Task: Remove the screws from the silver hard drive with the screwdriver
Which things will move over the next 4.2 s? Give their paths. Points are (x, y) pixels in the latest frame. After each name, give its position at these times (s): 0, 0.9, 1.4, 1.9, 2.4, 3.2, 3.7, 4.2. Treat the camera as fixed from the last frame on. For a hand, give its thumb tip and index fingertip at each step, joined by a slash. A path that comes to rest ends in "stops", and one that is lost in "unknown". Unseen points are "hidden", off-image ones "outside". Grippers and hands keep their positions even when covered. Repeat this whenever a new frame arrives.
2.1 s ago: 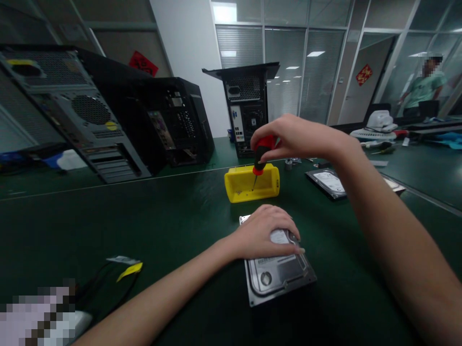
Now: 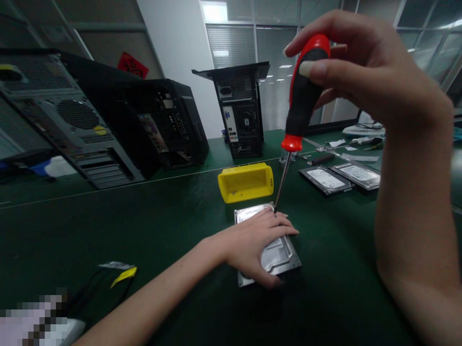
red and black screwdriver: (296, 123) (294, 128) (288, 136) (280, 144) (281, 145) (280, 147) (280, 148) (279, 150)
silver hard drive: (265, 241) (262, 229) stops
left hand: (281, 287)/(303, 235) (283, 263)/(288, 206) (275, 262)/(286, 210) (277, 220)/(279, 218) (276, 223)/(278, 219) (277, 220)/(276, 220) (279, 223)/(277, 222) (280, 224)/(278, 223)
right hand: (315, 80)/(290, 51) (305, 87)/(284, 70) (294, 102)/(276, 83) (287, 114)/(266, 95) (288, 111)/(268, 93) (285, 117)/(265, 98) (284, 122)/(264, 101) (282, 124)/(262, 104)

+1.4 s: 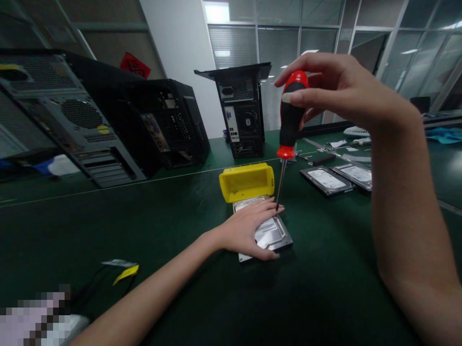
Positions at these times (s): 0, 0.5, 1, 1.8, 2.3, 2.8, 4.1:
red and black screwdriver: (288, 137) (280, 145) (281, 146) (280, 148) (280, 149) (279, 151) (277, 154)
left hand: (275, 260)/(286, 210) (276, 220)/(279, 217) (276, 222)/(278, 218) (277, 219)/(276, 219) (279, 222)/(277, 222) stops
right hand: (294, 105)/(277, 86) (287, 117)/(267, 98) (288, 114)/(269, 96) (285, 119)/(266, 101) (284, 124)/(265, 104) (282, 126)/(263, 106) (281, 129)/(263, 111)

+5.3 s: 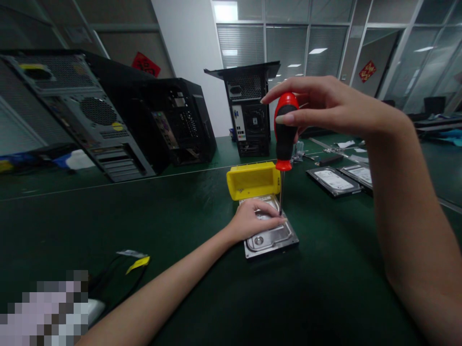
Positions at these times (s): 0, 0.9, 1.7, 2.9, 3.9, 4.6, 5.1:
red and black screwdriver: (284, 153) (290, 162) (293, 173) (293, 175) stops
right hand: (288, 127)/(263, 104) (294, 133)/(267, 112) (295, 148)/(276, 139) (296, 152)/(277, 144) (297, 153)/(278, 143) (292, 154)/(274, 145) (290, 156)/(273, 147)

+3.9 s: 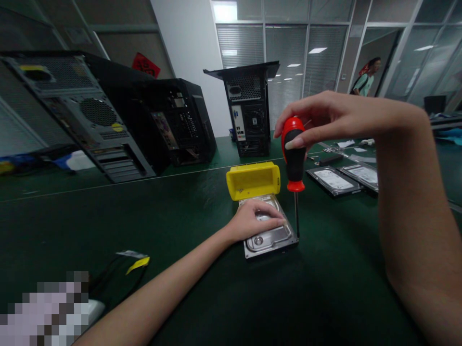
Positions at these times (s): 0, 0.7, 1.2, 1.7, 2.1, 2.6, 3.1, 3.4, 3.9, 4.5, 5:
red and black screwdriver: (295, 174) (293, 175) (292, 175) (291, 176) (290, 177) (290, 178) (290, 186) (290, 187) (295, 181) (315, 160) (331, 162)
silver hard drive: (267, 225) (268, 224) (268, 224) (267, 225) (267, 225) (267, 225) (263, 227) (263, 227) (265, 223) (269, 214) (273, 212)
left hand: (284, 223)/(285, 221) (285, 224)/(286, 222) (285, 223)/(286, 222) (285, 223)/(286, 221) (284, 223)/(285, 221) (284, 223)/(285, 221) (302, 257)/(300, 246) (302, 257)/(298, 248) (305, 256)/(300, 244) (311, 241)/(306, 237) (315, 238)/(310, 235)
right hand: (299, 151)/(279, 141) (294, 153)/(275, 144) (292, 154)/(274, 146) (291, 156)/(270, 145) (292, 156)/(270, 144) (289, 157)/(269, 146) (303, 163)/(269, 152) (308, 166)/(271, 150) (306, 157)/(273, 143) (324, 138)/(291, 125) (337, 143)/(304, 130)

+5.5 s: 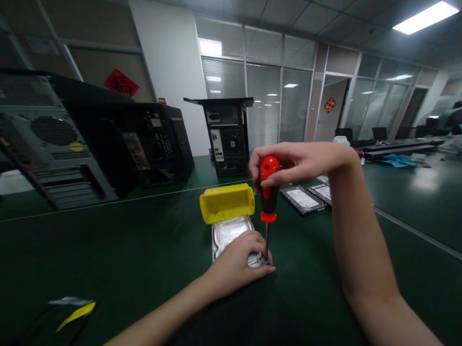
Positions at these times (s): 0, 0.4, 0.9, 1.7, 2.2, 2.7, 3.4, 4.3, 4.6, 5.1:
red and black screwdriver: (269, 206) (266, 209) (259, 212) (258, 221) (260, 221) (258, 219) (253, 219) (251, 220) (253, 221) (260, 219)
silver hard drive: (238, 244) (234, 250) (234, 251) (233, 260) stops
left hand: (274, 271)/(272, 266) (273, 280)/(269, 271) (272, 282)/(269, 271) (269, 293)/(267, 281) stops
right hand: (271, 192)/(256, 182) (275, 191)/(255, 185) (268, 197)/(247, 184) (262, 201)/(250, 198) (263, 202)/(252, 198) (257, 198)/(246, 190) (240, 199)/(237, 192) (236, 195)/(239, 193) (240, 196)/(242, 195) (243, 198)/(252, 189)

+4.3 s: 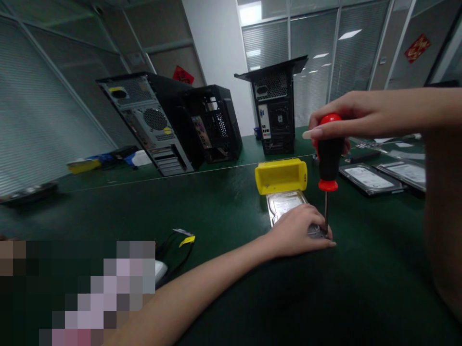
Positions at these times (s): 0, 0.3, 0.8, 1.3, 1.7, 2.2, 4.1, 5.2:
red and black screwdriver: (328, 173) (332, 173) (335, 175) (340, 177) (340, 179) (333, 179) hidden (328, 181)
right hand: (316, 142)/(310, 147) (323, 141)/(314, 147) (321, 147)/(322, 144) (330, 151)/(326, 149) (356, 155)/(323, 148) (335, 152)/(312, 154) unknown

